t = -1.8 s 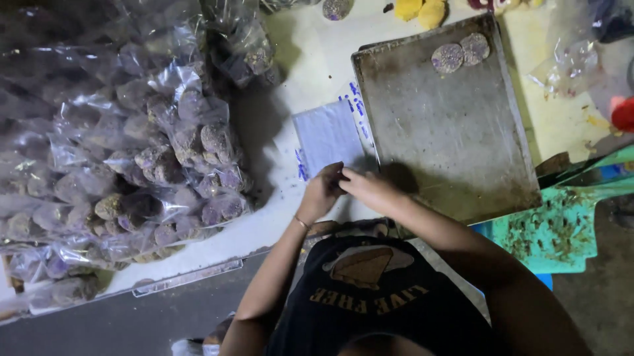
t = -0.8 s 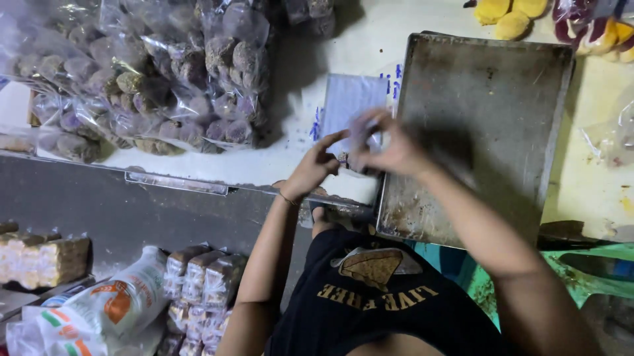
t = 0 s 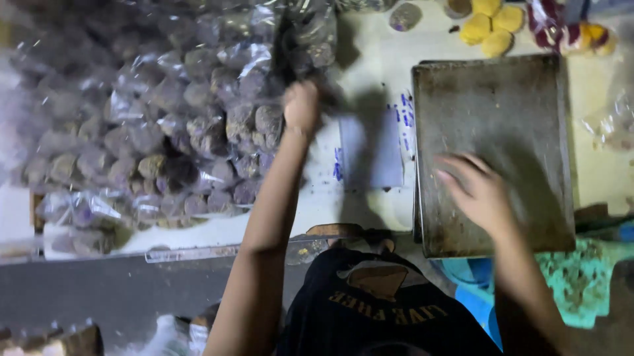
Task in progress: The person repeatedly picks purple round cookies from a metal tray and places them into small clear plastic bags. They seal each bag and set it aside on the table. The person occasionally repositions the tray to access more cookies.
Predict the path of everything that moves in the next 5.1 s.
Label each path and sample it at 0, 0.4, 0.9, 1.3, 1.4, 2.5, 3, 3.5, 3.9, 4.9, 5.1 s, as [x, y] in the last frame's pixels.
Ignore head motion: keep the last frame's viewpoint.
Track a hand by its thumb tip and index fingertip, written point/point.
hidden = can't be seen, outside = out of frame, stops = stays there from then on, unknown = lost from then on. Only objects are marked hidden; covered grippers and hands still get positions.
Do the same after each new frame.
grey metal baking tray: [493, 153] [495, 150] [546, 171] [420, 257] [347, 264] outside outside outside hidden hidden hidden
clear plastic cookie bag: [317, 91] [309, 85] [309, 85] [309, 85] [309, 85] [309, 85] [309, 85] [309, 85] [309, 85] [357, 118] [367, 104]
clear plastic cookie bag: hidden [373, 174] [361, 289] outside outside outside outside hidden hidden [324, 246] [335, 246]
left hand: [306, 96]/[308, 97] [370, 174]/[377, 170] [368, 273]/[367, 269] outside outside outside outside unknown
right hand: [439, 176]/[435, 164] [464, 257]/[474, 243] [536, 260]/[543, 272] outside/[514, 323] outside/[455, 320] outside outside [159, 304]/[173, 297] [235, 335]/[244, 324] [348, 147]/[332, 139] [383, 90]/[377, 82]

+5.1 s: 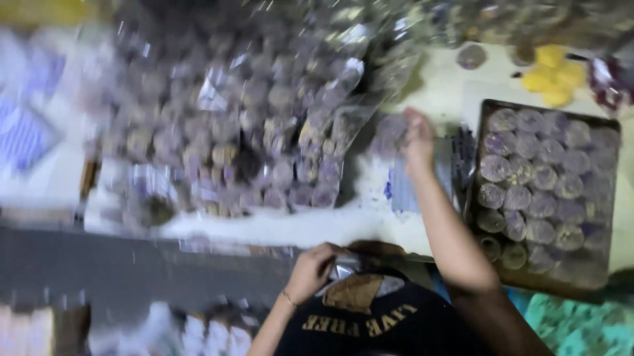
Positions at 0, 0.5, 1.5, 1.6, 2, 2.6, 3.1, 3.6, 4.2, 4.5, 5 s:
clear plastic cookie bag: [390, 134] [386, 92] [373, 111] stops
clear plastic cookie bag: [345, 269] [364, 301] [414, 321] [413, 308] [447, 320] [470, 336] [449, 322] [428, 304] [435, 296] [453, 286] [472, 320]
stack of purple cookies: [540, 259] [540, 259] [540, 259] [540, 259] [540, 259] [550, 260] [523, 253] [545, 258] [502, 260] [505, 245] [468, 234]
left hand: [329, 262]/[345, 258] [349, 294]/[357, 285] [401, 279]/[387, 287] [388, 276]/[383, 280] [412, 298]/[423, 289] [438, 314]/[448, 305] [424, 308]/[436, 295] [416, 285]/[421, 275] [432, 275]/[428, 272] [451, 252]/[456, 250] [440, 301]/[446, 280]
right hand: [413, 125]/[407, 116] [409, 95]/[397, 93] [449, 307]/[456, 317] [458, 294]/[457, 291] [488, 264]/[503, 253] [559, 277]/[572, 265] [533, 273]/[549, 255] [530, 273]/[568, 268] [493, 272]/[532, 267] [498, 260]/[546, 251] [477, 259]/[489, 243]

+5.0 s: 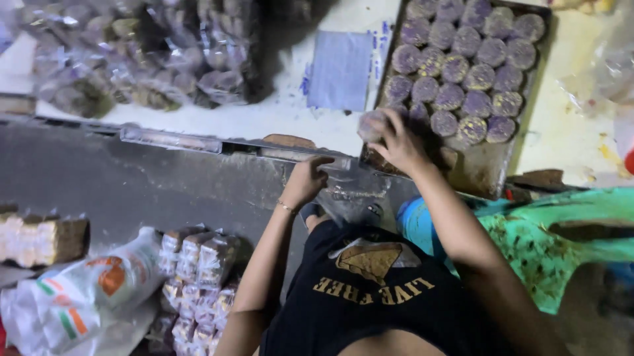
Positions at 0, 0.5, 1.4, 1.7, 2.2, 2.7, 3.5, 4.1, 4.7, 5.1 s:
clear plastic cookie bag: [349, 193] [336, 183] [315, 154] [319, 133] [320, 150] [293, 65] [288, 24] stops
clear plastic cookie bag: hidden hidden hidden hidden hidden hidden [320, 154] [343, 174] [349, 179] [350, 176]
stack of purple cookies: [374, 127] [336, 131] [320, 134] hidden hidden hidden hidden hidden hidden hidden
pair of purple cookies: [408, 116] [408, 116] [408, 116] [394, 91] [319, 120] hidden hidden hidden hidden hidden
stack of purple cookies: [500, 129] [500, 129] [500, 129] [500, 129] [500, 129] [500, 129] [500, 129] [495, 125] [489, 118] [459, 134]
left hand: [324, 176]/[336, 161] [317, 156]/[328, 140] [312, 135]/[320, 122] [303, 131]/[320, 99] [305, 128]/[316, 97] [227, 112]/[219, 98] [330, 126]/[322, 130] [323, 155]/[334, 149] [322, 169]/[336, 160] [327, 164]/[341, 153]
right hand: [370, 144]/[373, 120] [340, 152]/[334, 113] [321, 132]/[317, 123] [382, 105]/[391, 76] [329, 127]/[320, 125] [291, 40]/[292, 44] [351, 149]/[354, 146] [480, 137]/[497, 116] [471, 127]/[488, 107] [444, 139]/[468, 115]

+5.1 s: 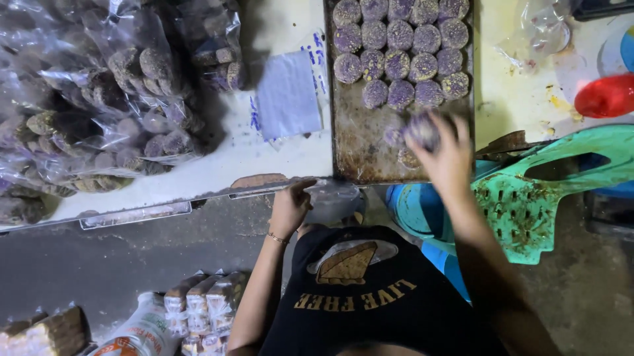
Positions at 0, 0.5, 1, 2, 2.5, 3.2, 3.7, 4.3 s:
clear plastic cookie bag: [332, 201] [306, 194] [300, 170] [310, 164] [264, 152] [213, 90] stops
clear plastic cookie bag: hidden hidden hidden hidden hidden [291, 118] [288, 107] [307, 194]
stack of purple cookies: [422, 133] [325, 153] hidden hidden hidden hidden hidden hidden
pair of purple cookies: [387, 94] [387, 94] [387, 94] [337, 102] hidden hidden hidden hidden
left hand: [306, 199]/[316, 183] [298, 176]/[307, 155] [282, 172]/[290, 141] [287, 175]/[292, 140] [246, 151]/[245, 142] [299, 130]/[298, 128] [292, 107]/[292, 105] [285, 171]/[292, 162]
right hand: [410, 143]/[425, 116] [320, 165]/[328, 139] [313, 155]/[314, 138] [320, 130]/[334, 87] [263, 150]/[261, 144] [326, 131]/[328, 125] [297, 110]/[293, 101] [375, 151]/[355, 135]

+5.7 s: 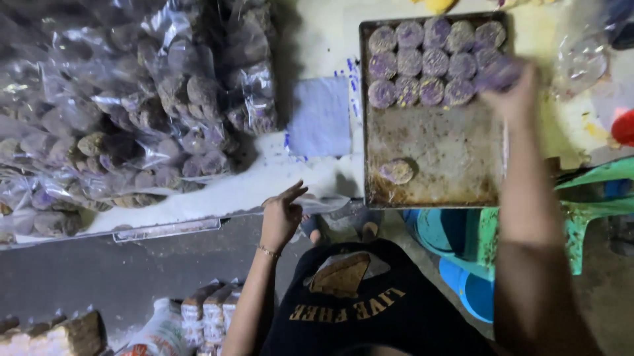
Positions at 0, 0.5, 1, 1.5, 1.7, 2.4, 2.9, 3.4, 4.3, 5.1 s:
clear plastic cookie bag: [319, 205] [321, 209] [319, 180] [328, 166] [330, 166] [299, 167] [251, 128] [252, 136] stops
clear plastic cookie bag: hidden hidden hidden hidden hidden hidden hidden [324, 132] [350, 197] [334, 208]
stack of purple cookies: [498, 75] [402, 169] [322, 170] hidden hidden hidden hidden hidden hidden hidden
pair of purple cookies: [382, 52] [382, 52] [382, 52] [376, 46] [372, 44] hidden hidden hidden hidden hidden
stack of purple cookies: hidden hidden hidden hidden hidden [442, 88] [442, 88] [442, 88] [442, 88] [430, 88]
left hand: [293, 208]/[307, 189] [303, 197]/[317, 181] [325, 200]/[333, 172] [318, 182]/[318, 148] [314, 179]/[315, 145] [284, 170]/[291, 156] [261, 137]/[263, 126] [324, 132]/[323, 127] [319, 177]/[328, 168] [311, 187]/[322, 183]
right hand: [481, 90]/[516, 67] [387, 183]/[402, 159] [316, 193]/[311, 162] [362, 63]/[374, 28] [371, 62]/[369, 30] [307, 169]/[306, 161] [347, 154]/[342, 146] [324, 132]/[327, 125] [374, 103]/[364, 91] [417, 96]/[431, 69]

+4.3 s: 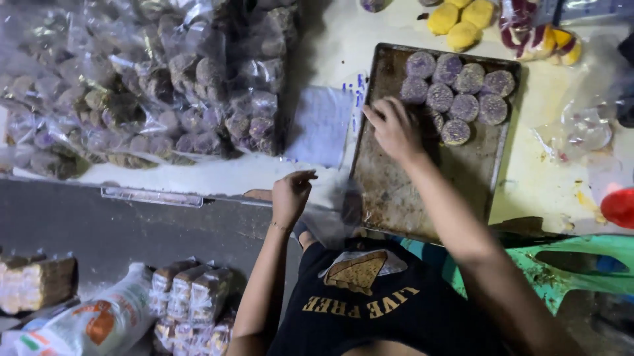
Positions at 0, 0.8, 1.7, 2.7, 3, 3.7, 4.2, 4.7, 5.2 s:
clear plastic cookie bag: [330, 210] [311, 217] [272, 221] [308, 201] [326, 203] [318, 187] [253, 185] [240, 156] [240, 156]
clear plastic cookie bag: hidden hidden hidden hidden hidden hidden hidden [232, 183] [326, 184]
stack of purple cookies: [454, 132] [435, 125] [436, 136] [327, 178] hidden hidden hidden hidden hidden
pair of purple cookies: [417, 78] [417, 78] [417, 78] [417, 78] [417, 78] [338, 126] hidden hidden hidden
left hand: [305, 184]/[316, 177] [293, 192]/[305, 190] [259, 189]/[272, 192] [309, 183]/[321, 161] [323, 195]/[334, 176] [296, 192]/[308, 162] [223, 186]/[226, 176] [231, 185]/[230, 180] [309, 173]/[309, 177]
right hand: [375, 126]/[367, 113] [415, 130]/[433, 108] [403, 130]/[422, 124] [326, 192]/[317, 179] [315, 186]/[306, 179] [338, 125]/[334, 111] [261, 182]/[260, 175] [240, 188]/[235, 173] [349, 174]/[349, 174]

